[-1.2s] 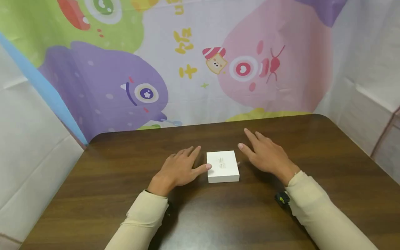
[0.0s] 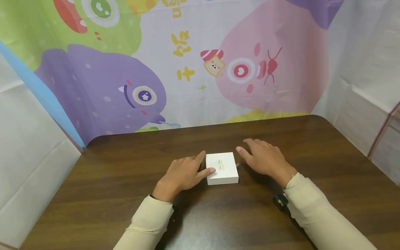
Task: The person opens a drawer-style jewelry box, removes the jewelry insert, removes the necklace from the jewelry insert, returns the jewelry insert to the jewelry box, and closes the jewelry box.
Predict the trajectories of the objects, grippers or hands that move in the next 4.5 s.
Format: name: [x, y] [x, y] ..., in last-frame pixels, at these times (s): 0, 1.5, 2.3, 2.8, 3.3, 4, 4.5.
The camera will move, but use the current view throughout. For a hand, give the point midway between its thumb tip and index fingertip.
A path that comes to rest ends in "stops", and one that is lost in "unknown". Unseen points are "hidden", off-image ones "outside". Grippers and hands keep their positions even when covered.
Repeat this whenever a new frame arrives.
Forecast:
left hand: [207, 159] [214, 164] [215, 171] [213, 169] stops
right hand: [237, 144] [238, 149] [237, 153] [238, 156] [238, 158] [236, 160] [234, 161]

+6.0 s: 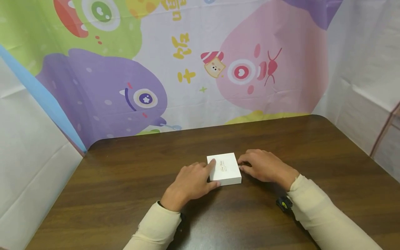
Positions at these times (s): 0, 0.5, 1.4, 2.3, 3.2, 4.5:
right hand: [235, 165] [236, 165] [239, 165] [239, 164] [242, 163] [243, 162]

